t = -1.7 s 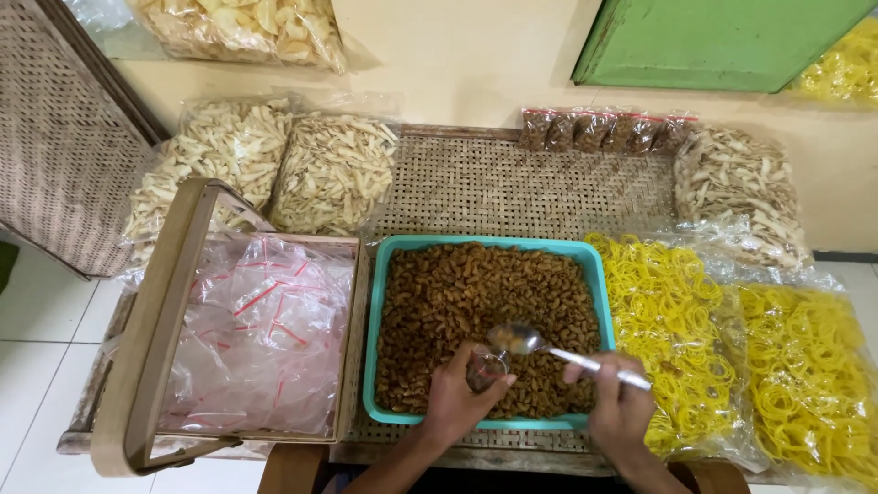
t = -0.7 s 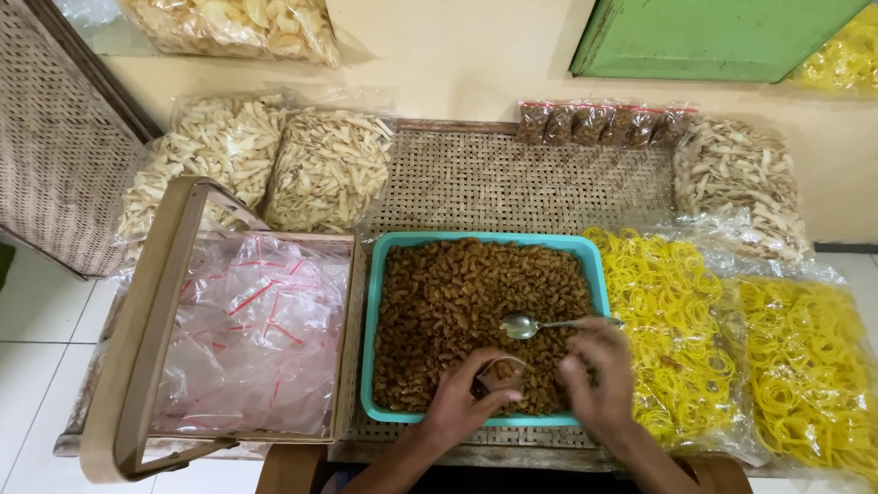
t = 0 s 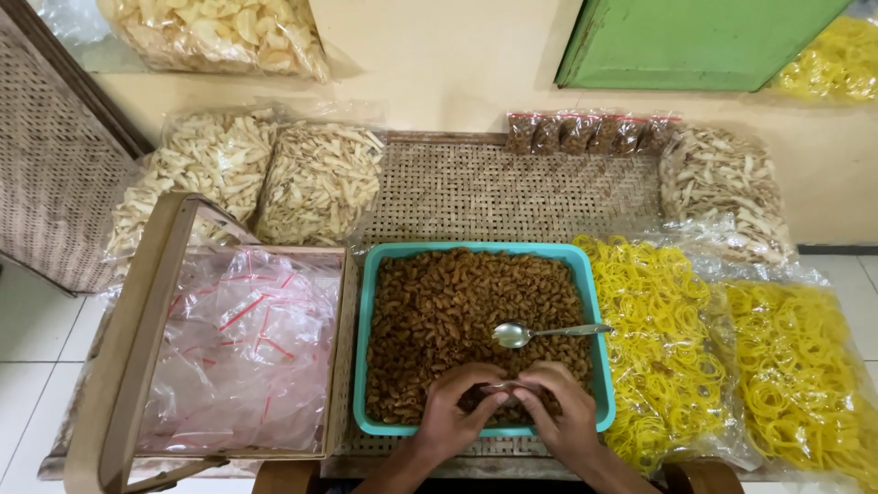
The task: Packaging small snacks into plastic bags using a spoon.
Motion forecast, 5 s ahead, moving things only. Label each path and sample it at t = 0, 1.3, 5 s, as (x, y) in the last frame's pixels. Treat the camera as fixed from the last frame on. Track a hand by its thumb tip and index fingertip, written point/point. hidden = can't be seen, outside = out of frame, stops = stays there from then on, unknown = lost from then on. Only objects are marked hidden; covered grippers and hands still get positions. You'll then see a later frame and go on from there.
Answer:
small clear zip bag of brown snacks: (498, 394) (498, 389) (496, 133)
left hand: (506, 392)/(506, 379) (499, 382)/(498, 379) (285, 329)/(205, 324)
right hand: (518, 392)/(520, 375) (505, 388)/(500, 381) unknown

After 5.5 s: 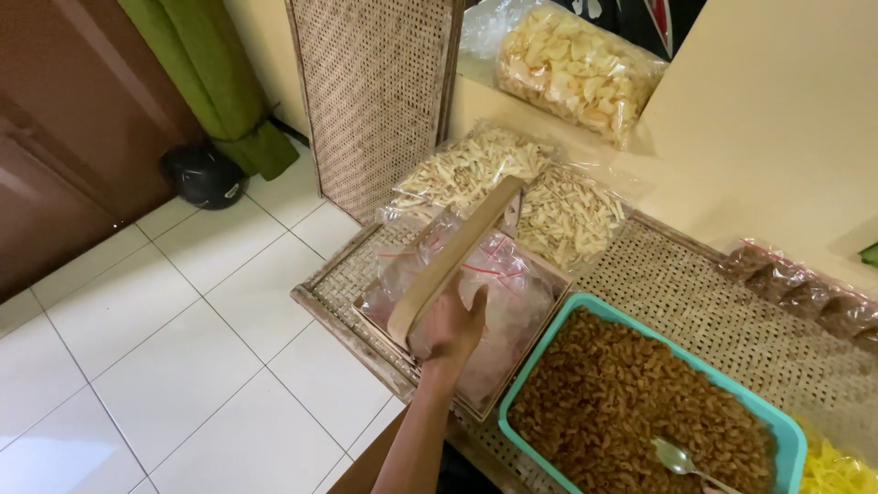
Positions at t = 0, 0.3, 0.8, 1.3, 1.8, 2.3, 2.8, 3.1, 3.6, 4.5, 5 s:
small clear zip bag with red strip: hidden (471, 282) (697, 379) (656, 492) (627, 484) (634, 490) (634, 492) (657, 485) (645, 481) outside (631, 493)
empty small clear zip bag: hidden hidden (575, 352) (569, 369) (571, 359) (568, 323) hidden hidden hidden hidden hidden
left hand: (484, 286)/(460, 268) (488, 286)/(475, 257) (668, 406)/(683, 388) (639, 482)/(655, 477) (589, 426)/(576, 393) (580, 389)/(566, 348) (527, 355)/(470, 309) (641, 456)/(647, 410) outside/(642, 479) outside/(651, 478) outside/(636, 476)

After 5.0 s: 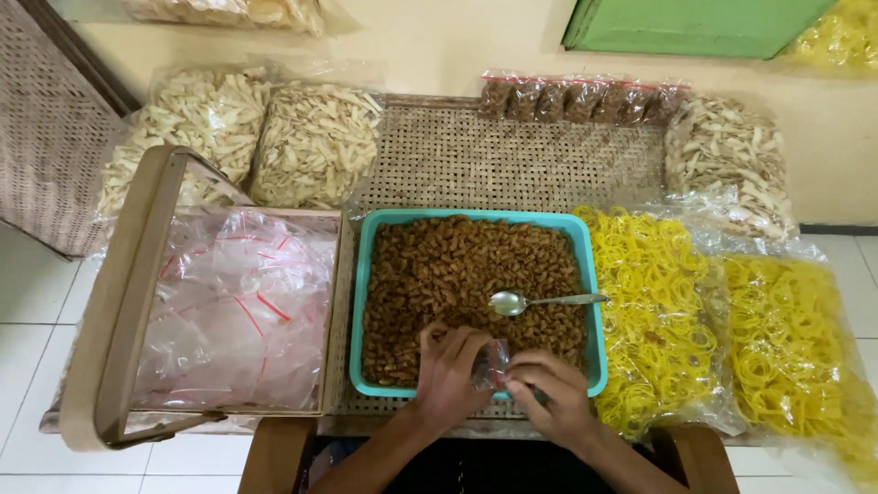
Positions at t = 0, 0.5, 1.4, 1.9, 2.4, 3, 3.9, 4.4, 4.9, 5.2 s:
metal spoon: (542, 301) (542, 301) (542, 301) (546, 304) (568, 289) (564, 298) (556, 322) (561, 306) (572, 304) (537, 356)
small clear zip bag with red strip: (492, 365) (487, 375) (481, 368) (478, 360) (479, 353) (474, 350) stops
left hand: (502, 364)/(493, 345) (508, 377)/(495, 336) (502, 364)/(492, 354) (502, 373)/(479, 335) (496, 364)/(481, 330) (496, 361)/(472, 328) stops
right hand: (508, 382)/(503, 377) (491, 401)/(485, 371) (562, 330)/(552, 324) (584, 303)/(595, 302) (589, 305)/(573, 291) (598, 296)/(577, 298) (592, 337)/(574, 333) (585, 303)/(565, 306) (609, 304)/(590, 306) (568, 373)/(546, 368)

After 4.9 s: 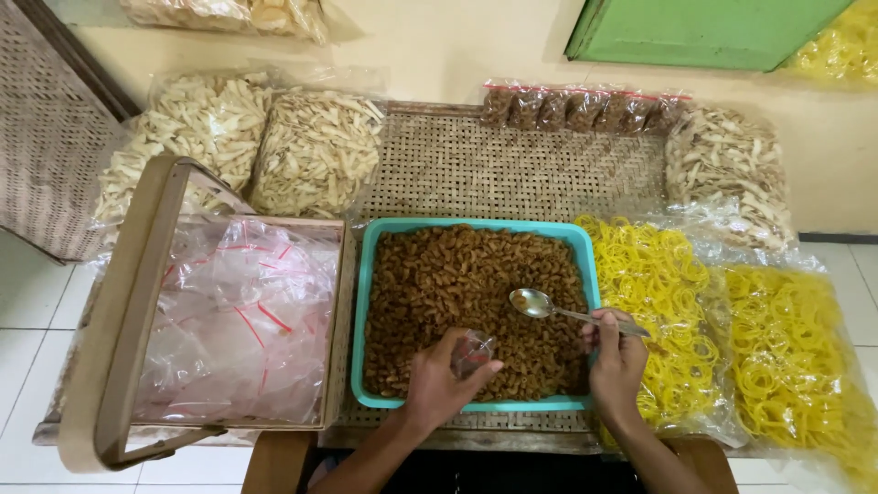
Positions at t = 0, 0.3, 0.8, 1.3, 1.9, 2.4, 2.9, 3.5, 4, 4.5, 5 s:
metal spoon: (572, 314) (538, 368) (551, 323) (563, 318) (567, 313) (561, 317) (561, 314) (561, 314) (558, 329) (572, 314) (564, 314)
right hand: (609, 316)/(591, 318) (569, 386)/(548, 381) (573, 323)/(557, 322) (601, 319)/(582, 321) (605, 321)/(586, 320) (586, 313)/(569, 317) (594, 314)/(576, 316) (595, 315)/(578, 315) (598, 334)/(579, 337) (602, 318)/(584, 312) (599, 312)/(578, 313)

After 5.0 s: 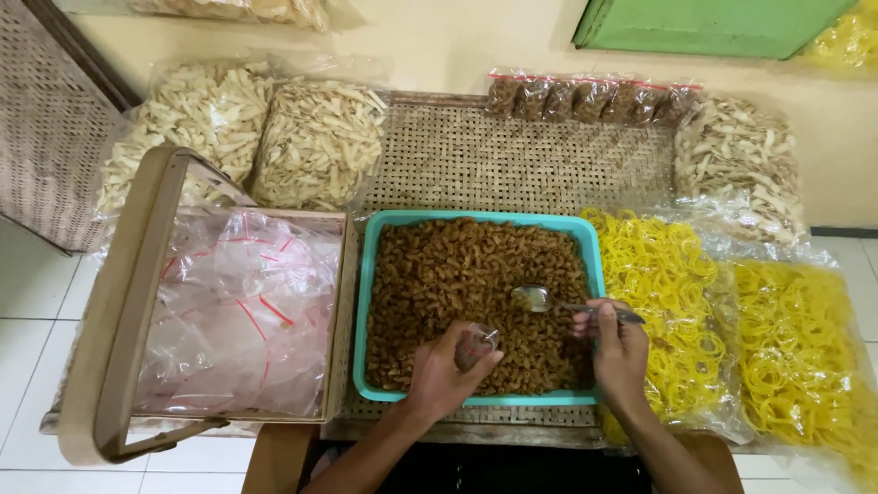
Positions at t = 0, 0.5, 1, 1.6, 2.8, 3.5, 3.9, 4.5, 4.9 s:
metal spoon: (571, 307) (563, 327) (561, 312) (571, 310) (566, 310) (577, 313) (564, 326) (564, 313) (567, 322)
right hand: (607, 306)/(585, 307) (600, 337)/(580, 335) (589, 316)/(572, 311) (609, 310)/(589, 310) (596, 308)/(575, 308) (615, 314)/(592, 313) (596, 341)/(579, 333) (600, 311)/(579, 311) (605, 329)/(589, 324)

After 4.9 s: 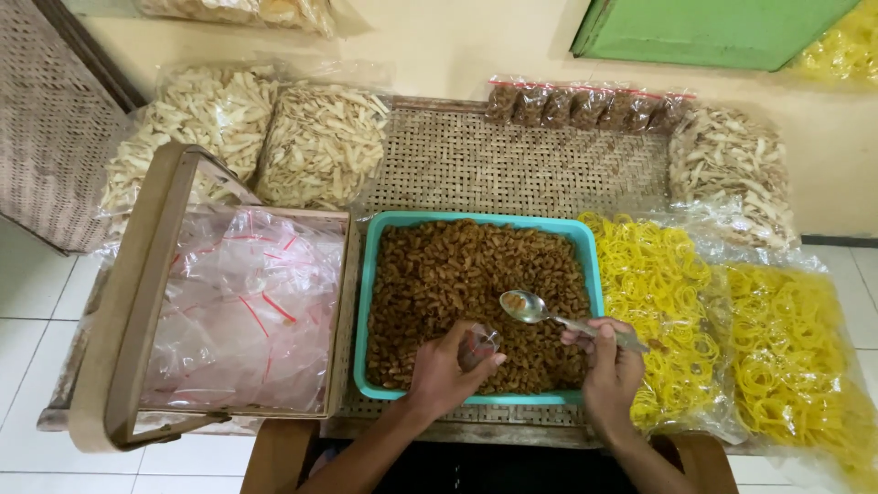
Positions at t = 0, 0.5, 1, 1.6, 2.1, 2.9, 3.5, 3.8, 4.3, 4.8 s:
metal spoon: (565, 321) (566, 313) (565, 313) (559, 322) (564, 316) (557, 340) (564, 314) (567, 321) (556, 316) (562, 314)
right hand: (603, 327)/(587, 323) (594, 316)/(579, 311) (601, 311)/(582, 312) (592, 312)/(577, 317) (599, 311)/(585, 313) (591, 364)/(579, 359) (600, 311)/(584, 314) (605, 324)/(591, 323) (580, 324)/(568, 318) (598, 313)/(581, 315)

